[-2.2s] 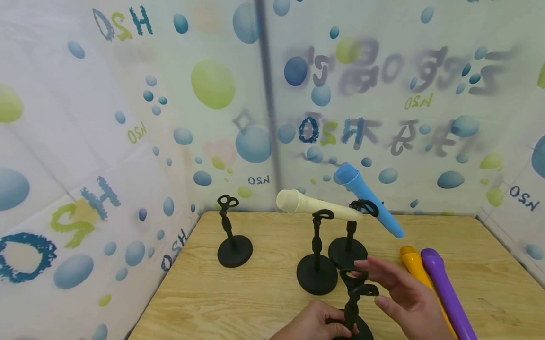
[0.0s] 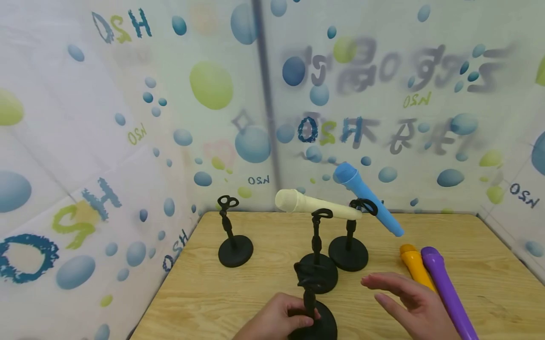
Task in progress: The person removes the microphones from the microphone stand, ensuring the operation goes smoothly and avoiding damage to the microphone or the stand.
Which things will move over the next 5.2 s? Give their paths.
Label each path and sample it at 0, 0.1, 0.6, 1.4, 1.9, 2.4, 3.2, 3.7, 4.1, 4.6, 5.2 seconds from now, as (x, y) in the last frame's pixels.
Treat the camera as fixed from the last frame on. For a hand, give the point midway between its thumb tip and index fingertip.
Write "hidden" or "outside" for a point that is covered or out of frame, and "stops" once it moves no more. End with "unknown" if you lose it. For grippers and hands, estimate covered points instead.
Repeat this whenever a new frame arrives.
black microphone stand: (310, 302) (305, 300) (287, 291) (266, 265) (264, 252) (260, 242) (259, 233) (258, 229) stops
left hand: (311, 319) (307, 318) (291, 307) (270, 279) (266, 264) (262, 253) (260, 244) (259, 240) (255, 245) (269, 263) (294, 269)
right hand: (366, 283) (363, 283) (344, 278) (322, 279) (324, 283) (333, 288) (340, 293) (341, 295) (341, 295) (343, 297) (368, 305)

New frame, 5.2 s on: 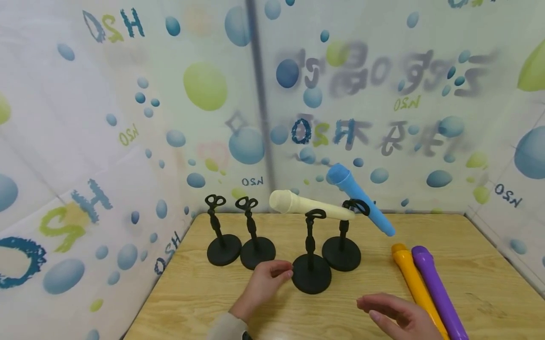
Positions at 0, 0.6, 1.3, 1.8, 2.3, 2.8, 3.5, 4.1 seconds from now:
black microphone stand: (311, 248) (310, 249) (312, 257) (317, 270) (324, 281) (332, 289) (338, 297) (342, 301)
cream toy microphone: (310, 207) (310, 207) (311, 215) (320, 227) (329, 238) (338, 248) (344, 253) (345, 257)
left hand: (288, 269) (308, 263) (312, 268) (317, 281) (324, 292) (332, 304) (338, 312) (341, 317)
right hand: (361, 304) (374, 307) (378, 310) (376, 310) (377, 303) (378, 284) (368, 259) (348, 253)

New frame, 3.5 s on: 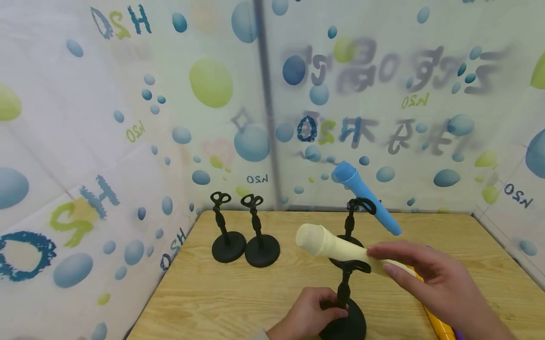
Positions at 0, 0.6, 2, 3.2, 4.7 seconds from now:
black microphone stand: (344, 296) (348, 300) (355, 307) (354, 302) (355, 298)
cream toy microphone: (350, 252) (353, 256) (364, 266) (347, 257) (333, 250)
left hand: (343, 311) (346, 316) (353, 321) (352, 321) (352, 313)
right hand: (375, 258) (355, 252) (340, 266) (320, 255) (304, 246)

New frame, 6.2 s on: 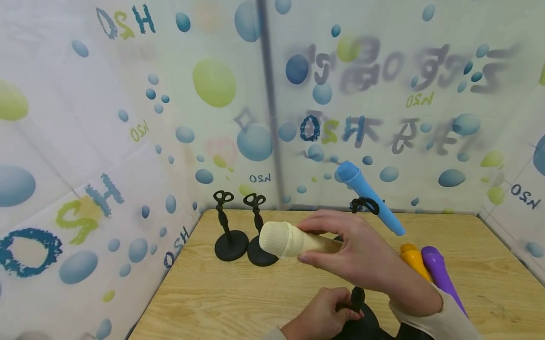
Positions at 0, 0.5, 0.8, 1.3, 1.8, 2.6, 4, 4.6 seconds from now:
cream toy microphone: (322, 247) (316, 246) (311, 244) (302, 245) (300, 241) (304, 232) (347, 227) (372, 233)
right hand: (291, 244) (287, 243) (282, 242) (271, 241) (270, 238) (276, 229) (320, 221) (346, 225)

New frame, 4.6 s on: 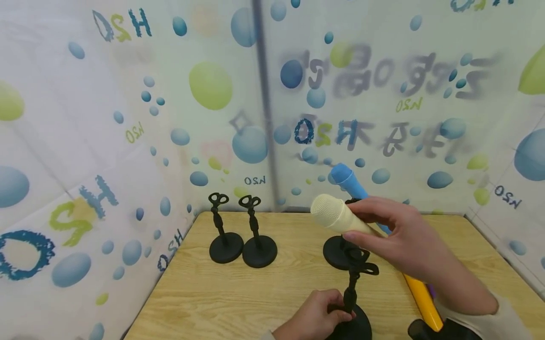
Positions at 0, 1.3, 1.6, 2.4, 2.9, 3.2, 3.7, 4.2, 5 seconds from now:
cream toy microphone: (364, 231) (414, 259) (422, 263) (438, 275) (445, 280) (448, 283) (454, 286) (458, 287) (461, 292)
right hand: (340, 223) (387, 237) (395, 242) (415, 250) (424, 253) (430, 256) (439, 261) (446, 265) (451, 270)

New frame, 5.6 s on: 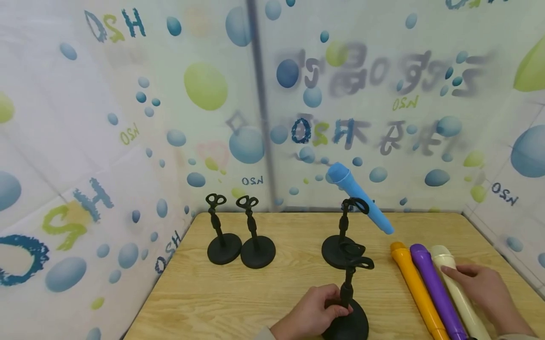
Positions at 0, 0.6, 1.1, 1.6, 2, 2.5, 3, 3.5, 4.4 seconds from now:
black microphone stand: (347, 295) (346, 294) (346, 295) (346, 294) (342, 296) (339, 298) (337, 297) (335, 299) (332, 300)
left hand: (345, 308) (345, 308) (345, 308) (344, 308) (341, 310) (338, 312) (336, 312) (334, 313) (332, 315)
right hand: (446, 268) (447, 273) (446, 274) (454, 285) (463, 289) (469, 291) (451, 284) (417, 276) (380, 281)

